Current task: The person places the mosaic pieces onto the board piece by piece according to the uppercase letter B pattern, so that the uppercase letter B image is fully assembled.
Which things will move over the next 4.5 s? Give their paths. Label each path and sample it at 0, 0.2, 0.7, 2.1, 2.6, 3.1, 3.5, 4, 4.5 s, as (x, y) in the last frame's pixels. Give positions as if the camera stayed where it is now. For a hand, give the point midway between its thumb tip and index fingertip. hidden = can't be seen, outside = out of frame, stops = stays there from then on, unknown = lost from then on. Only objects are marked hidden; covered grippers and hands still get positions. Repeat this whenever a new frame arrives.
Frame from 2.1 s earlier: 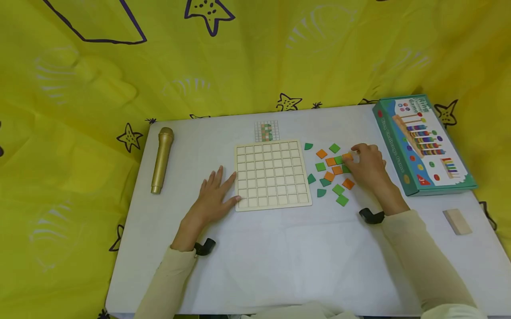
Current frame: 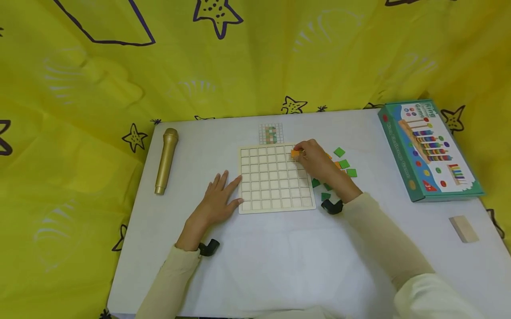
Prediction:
orange square tile: (295, 154) (280, 157) (264, 158) stops
green square tile: (339, 152) (339, 152) (339, 152) hidden (339, 152) (337, 151) (321, 144) (283, 156) (272, 159)
right hand: (299, 153) (283, 156) (266, 158) (319, 140) (344, 152) (341, 149) (325, 143) (286, 155) (275, 159)

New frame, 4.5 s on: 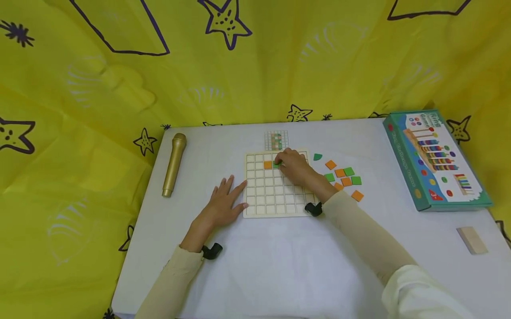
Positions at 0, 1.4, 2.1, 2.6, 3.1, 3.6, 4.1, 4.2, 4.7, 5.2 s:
teal quarter-circle tile: (318, 157) (317, 157) (316, 152) (318, 155) (316, 155) (291, 163) (284, 164) stops
right hand: (280, 166) (318, 156) (320, 152) (321, 155) (319, 155) (294, 163) (287, 164) (287, 165) (288, 167) (331, 162)

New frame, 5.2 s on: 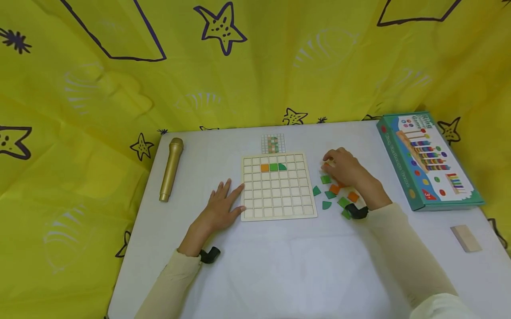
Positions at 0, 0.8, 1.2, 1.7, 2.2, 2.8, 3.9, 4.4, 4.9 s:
green square tile: hidden (345, 170) (348, 166) (342, 165) (309, 164) (270, 175) (265, 176) stops
right hand: (327, 164) (350, 168) (353, 167) (347, 164) (313, 163) (272, 176) (301, 164) (333, 167) (326, 163)

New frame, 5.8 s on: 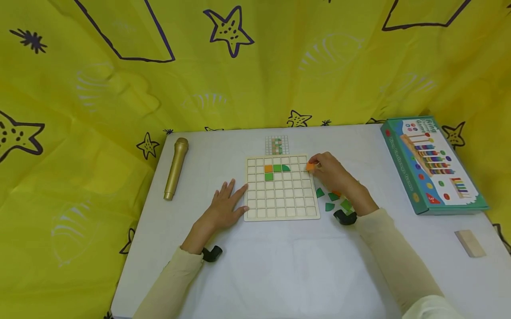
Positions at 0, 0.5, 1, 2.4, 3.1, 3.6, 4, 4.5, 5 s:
orange square tile: (311, 167) (289, 177) stops
orange square tile: (339, 177) (339, 177) (339, 177) (339, 177) (339, 172) (334, 172) (316, 174) (279, 184) (269, 184)
right hand: (314, 167) (292, 175) (291, 177) (347, 175) (344, 173) (339, 171) (320, 173) (282, 184) (273, 189)

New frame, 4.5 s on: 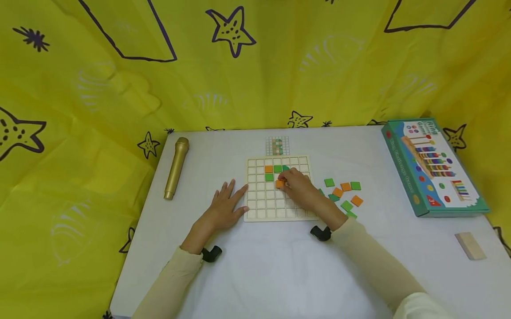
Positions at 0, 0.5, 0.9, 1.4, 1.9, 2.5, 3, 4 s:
orange square tile: (279, 184) (270, 185) stops
green square tile: (329, 183) (329, 183) (329, 183) (327, 181) (325, 180) (324, 180) (323, 179) (282, 184)
right hand: (283, 185) (273, 189) (278, 187) (331, 176) (327, 179) (325, 180) (327, 179) (285, 187)

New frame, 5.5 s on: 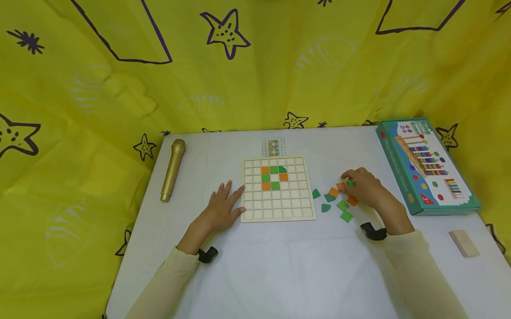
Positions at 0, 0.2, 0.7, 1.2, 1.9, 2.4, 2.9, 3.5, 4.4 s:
teal quarter-circle tile: (330, 198) (330, 198) (329, 196) (326, 185) (325, 180) (325, 180) (312, 181) (286, 185) (283, 186)
right hand: (343, 184) (333, 189) (329, 199) (328, 187) (326, 182) (325, 182) (312, 181) (287, 188) (288, 188)

